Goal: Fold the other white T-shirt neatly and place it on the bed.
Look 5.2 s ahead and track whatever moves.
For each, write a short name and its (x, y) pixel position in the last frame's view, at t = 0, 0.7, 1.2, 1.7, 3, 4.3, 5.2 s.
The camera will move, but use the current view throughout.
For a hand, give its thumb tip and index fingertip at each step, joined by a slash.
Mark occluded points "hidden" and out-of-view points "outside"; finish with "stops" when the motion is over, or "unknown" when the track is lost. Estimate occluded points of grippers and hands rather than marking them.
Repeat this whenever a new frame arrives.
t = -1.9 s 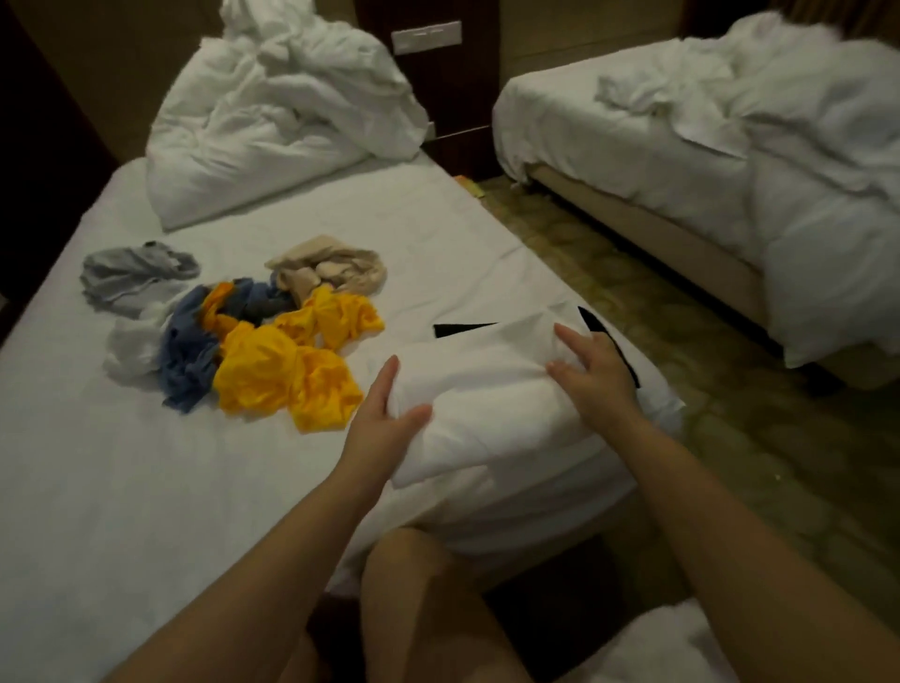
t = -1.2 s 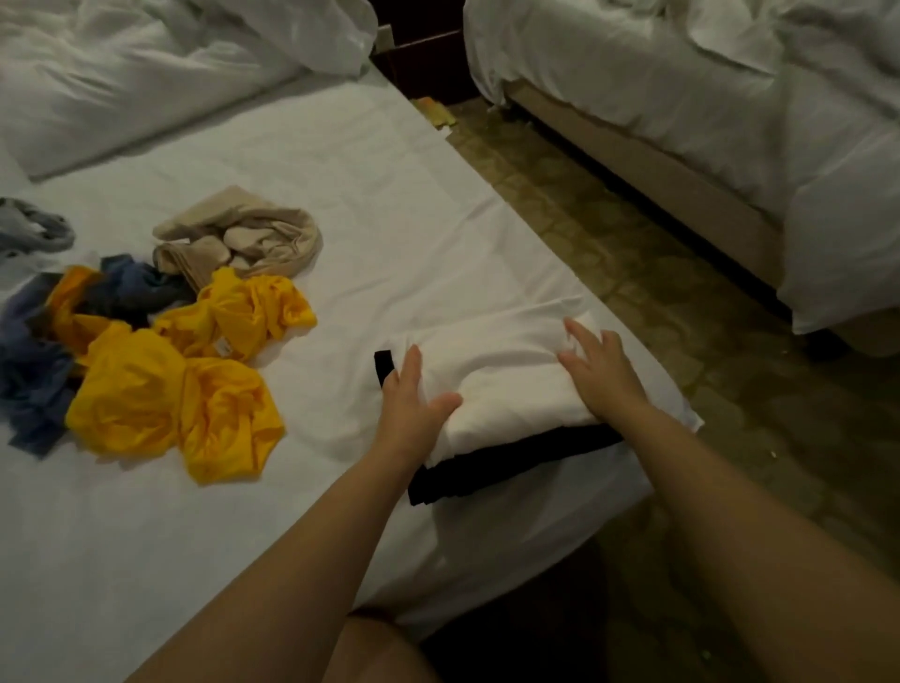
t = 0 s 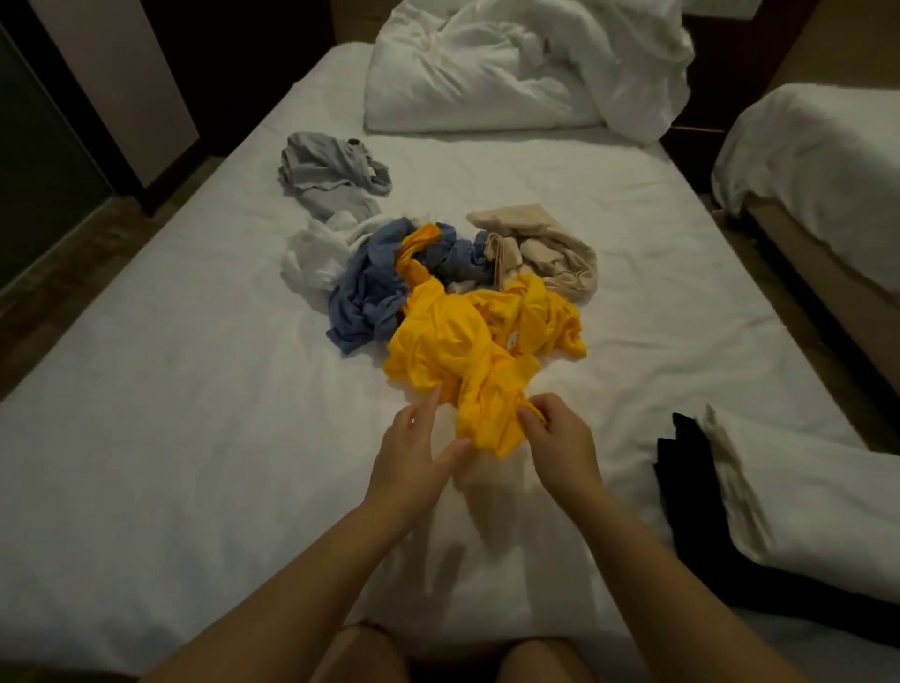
yellow T-shirt: (471, 349) outside (415, 510) (430, 268) hidden hidden hidden
white T-shirt with small chest logo: (322, 256) (322, 256) (322, 256) (322, 256) outside (651, 470) (359, 523)
left hand: (469, 430)/(439, 375) (482, 642)/(521, 561) (445, 379)/(470, 332) (348, 265)/(338, 245) unknown
right hand: (521, 404)/(517, 408) outside (443, 392)/(425, 366) (406, 260)/(429, 212) unknown

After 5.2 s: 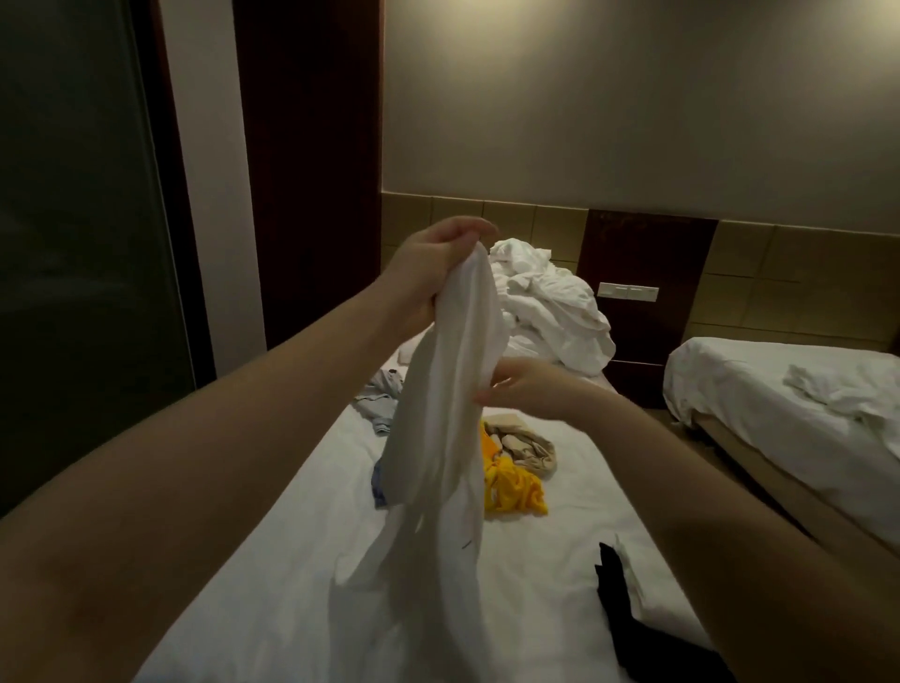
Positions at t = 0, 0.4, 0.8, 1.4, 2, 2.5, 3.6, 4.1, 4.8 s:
white T-shirt with small chest logo: (436, 472) (420, 460) (416, 486) (433, 543) (437, 618) (421, 585) (509, 358) (488, 425) (456, 512)
left hand: (477, 237)/(497, 232) (428, 233)/(440, 228) (451, 271)/(471, 254) (465, 389)/(465, 383) (350, 445)/(351, 462) (343, 431)/(345, 442) outside/(376, 96) (388, 208)/(396, 222) (456, 337)/(470, 348)
right hand: (470, 391)/(464, 381) (471, 383)/(468, 374) (441, 390)/(452, 362) (441, 367)/(446, 377) (529, 564)/(530, 576) (557, 460)/(551, 475) (750, 85)/(757, 120) (641, 197)/(621, 211) (469, 359)/(461, 387)

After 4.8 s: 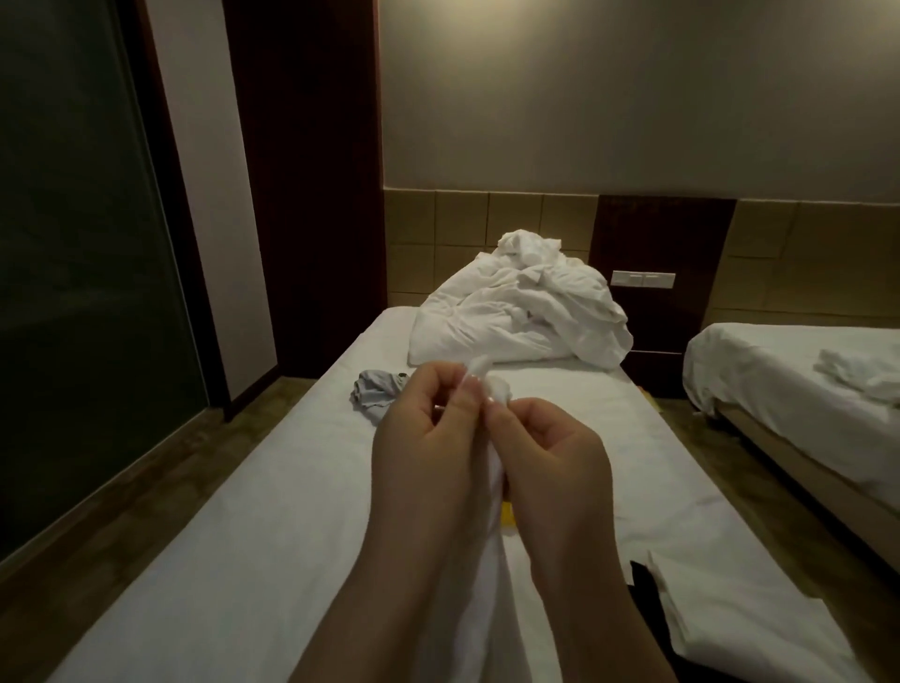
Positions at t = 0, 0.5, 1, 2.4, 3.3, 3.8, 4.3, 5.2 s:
white T-shirt with small chest logo: (475, 577) (475, 593) (474, 571) (578, 455) (536, 417) (546, 425) (565, 371) (523, 427)
left hand: (467, 368)/(485, 381) (472, 386)/(489, 401) (514, 403)/(511, 427) (475, 404)/(473, 430) (355, 251)/(342, 283) (388, 253)/(379, 261) (385, 169)/(388, 193) (345, 243)/(349, 251)
right hand: (484, 394)/(475, 426) (488, 406)/(477, 414) (507, 413)/(504, 373) (614, 238)/(616, 191) (676, 175)/(694, 186) (710, 156)/(699, 171) (730, 42)/(739, 45) (681, 264)/(686, 247)

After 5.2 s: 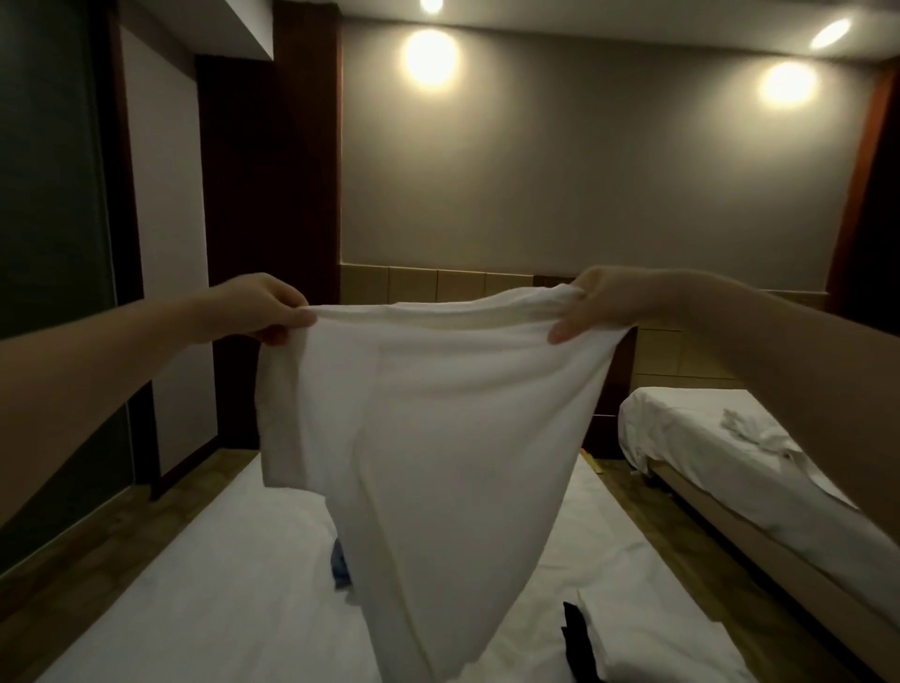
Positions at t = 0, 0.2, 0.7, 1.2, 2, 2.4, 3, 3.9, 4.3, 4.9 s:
white T-shirt with small chest logo: (450, 458) (442, 465) (461, 459) (473, 332) outside outside outside outside outside outside
left hand: (316, 319)/(318, 325) (323, 352)/(317, 359) (373, 348)/(368, 350) (374, 275)/(374, 276) outside outside outside outside outside outside
right hand: (550, 337)/(553, 327) (565, 344)/(558, 340) (529, 325)/(537, 335) (558, 251)/(558, 257) outside outside outside outside outside outside

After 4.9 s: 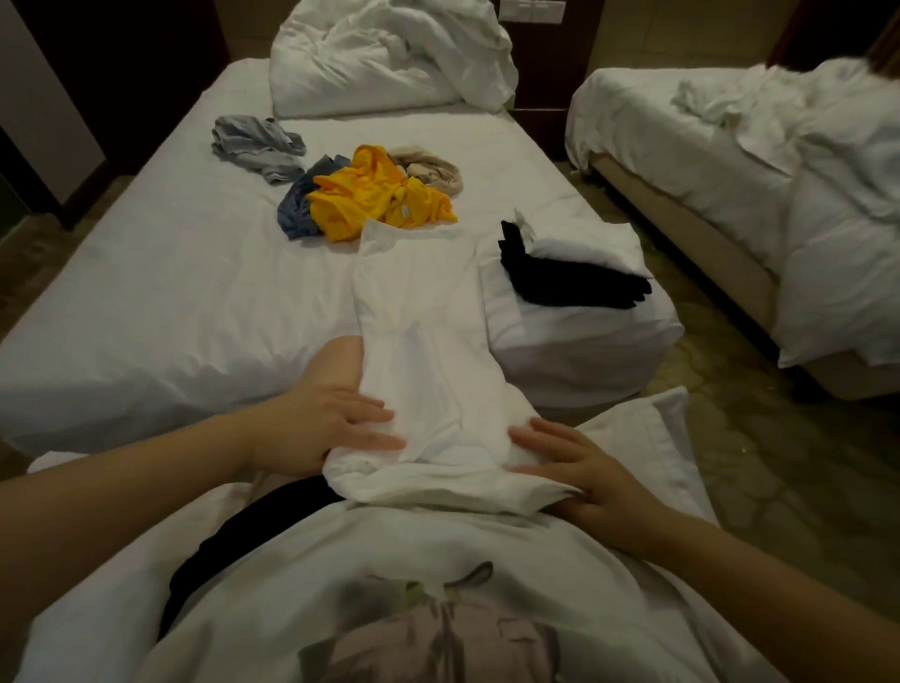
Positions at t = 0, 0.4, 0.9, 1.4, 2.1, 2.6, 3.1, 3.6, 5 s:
white T-shirt with small chest logo: (429, 366) (428, 350) (427, 355) (438, 247) (418, 304) (420, 296) (421, 299) (422, 297) (417, 281)
left hand: (352, 454)/(408, 433) (367, 447)/(376, 447) (378, 421)/(391, 411) (353, 256)/(371, 250) (365, 248)/(385, 259) (383, 255)/(382, 249) (387, 249)/(394, 261) (396, 271)/(389, 272) (363, 342)/(362, 345)
right hand: (527, 494)/(497, 460) (514, 421)/(489, 403) (535, 440)/(521, 428) (538, 254)/(537, 245) (454, 248)/(457, 252) (456, 231)/(458, 237) (450, 241)/(454, 249) (457, 260)/(464, 271) (479, 330)/(477, 316)

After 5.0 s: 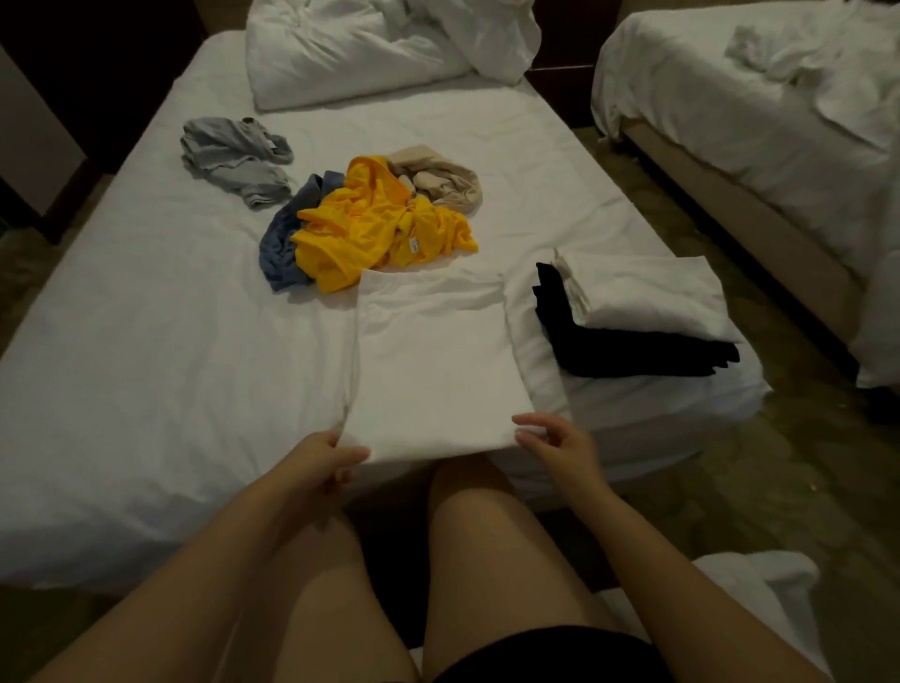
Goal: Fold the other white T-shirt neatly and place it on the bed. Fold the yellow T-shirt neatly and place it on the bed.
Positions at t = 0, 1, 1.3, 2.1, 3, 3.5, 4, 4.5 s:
white T-shirt with small chest logo: (433, 369) (434, 393) (432, 413) (438, 424) (434, 352) (434, 351) (507, 291) (655, 261)
left hand: (367, 457)/(366, 456) (344, 464)/(341, 460) (343, 487)/(335, 480) (336, 524)/(354, 508) (362, 300)/(357, 312) (393, 349)/(375, 317) (452, 289)/(429, 227) (628, 255)/(591, 206)
right hand: (517, 436)/(514, 420) (513, 475)/(518, 466) (523, 499)/(518, 482) (545, 490)/(544, 493) (494, 305)/(501, 312) (480, 342)/(499, 310) (589, 263)/(594, 218) (726, 247)/(738, 217)

